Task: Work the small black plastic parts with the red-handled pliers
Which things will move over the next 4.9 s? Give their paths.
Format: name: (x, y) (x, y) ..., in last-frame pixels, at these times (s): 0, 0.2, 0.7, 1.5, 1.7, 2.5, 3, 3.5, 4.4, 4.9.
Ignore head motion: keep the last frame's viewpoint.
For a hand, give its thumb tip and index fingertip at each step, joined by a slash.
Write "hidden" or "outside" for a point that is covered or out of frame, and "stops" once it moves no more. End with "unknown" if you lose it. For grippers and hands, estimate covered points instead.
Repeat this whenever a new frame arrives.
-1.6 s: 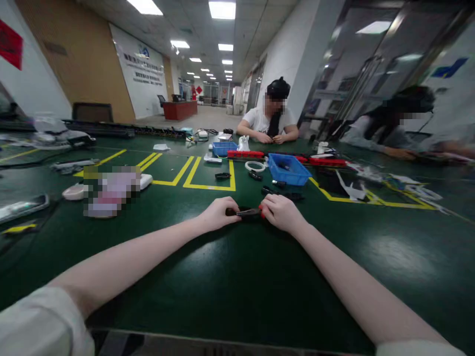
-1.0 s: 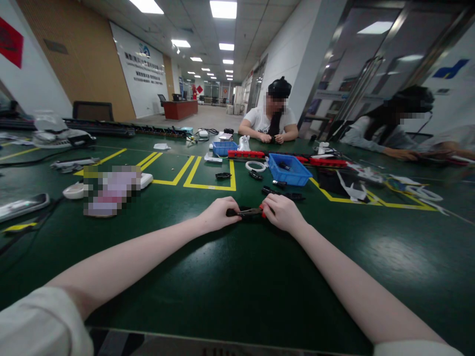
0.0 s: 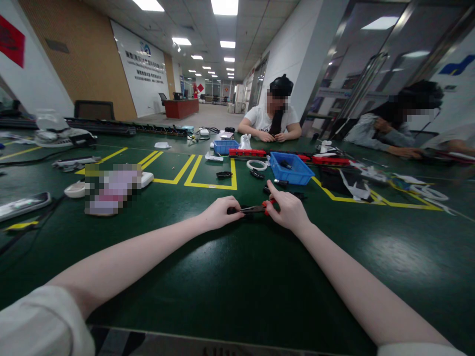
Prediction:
right hand: (266, 202)/(267, 179) (267, 202)/(264, 181) (268, 202)/(267, 203) (266, 202)/(266, 206) stops

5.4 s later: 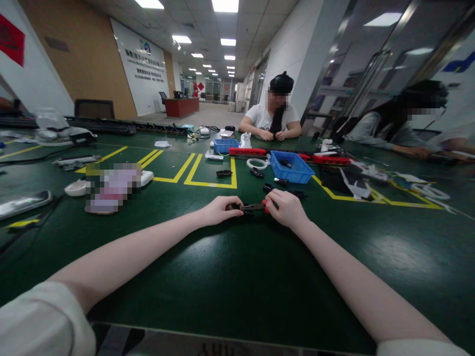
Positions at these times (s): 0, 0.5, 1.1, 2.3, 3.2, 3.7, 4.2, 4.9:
right hand: (267, 198)/(266, 204) (266, 199)/(266, 205) (266, 199)/(266, 204) (257, 214)/(260, 200) stops

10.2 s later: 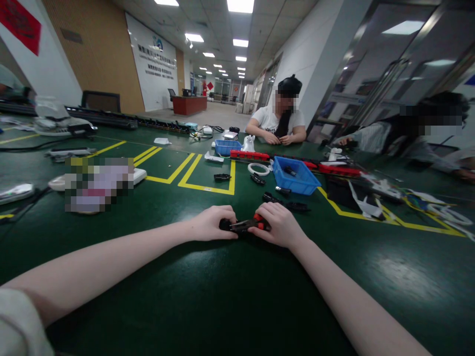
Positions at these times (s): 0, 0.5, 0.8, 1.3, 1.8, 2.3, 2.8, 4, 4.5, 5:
left hand: (237, 237)/(231, 230) (238, 237)/(235, 229) (238, 237)/(233, 229) (235, 234)/(234, 229) (234, 230)/(234, 228) (234, 229)/(234, 229) (236, 226)/(236, 227) (236, 232)/(236, 226) (235, 234)/(237, 226) (230, 236)/(242, 217)

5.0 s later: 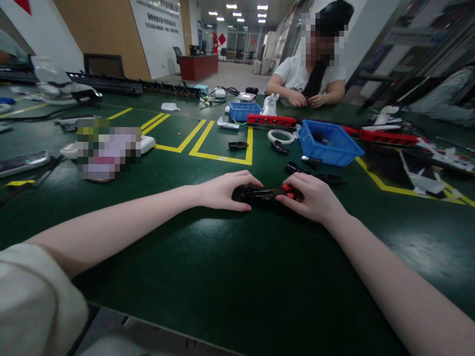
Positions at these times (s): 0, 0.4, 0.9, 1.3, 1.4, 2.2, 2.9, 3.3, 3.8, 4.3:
left hand: (250, 209)/(264, 189) (250, 204)/(256, 200) stops
right hand: (276, 197)/(284, 191) (277, 194)/(284, 190) (275, 197)/(283, 192) (274, 199)/(285, 192) (274, 199)/(285, 192) (272, 199)/(283, 190) (277, 192)/(284, 189) (282, 187)/(284, 187) stops

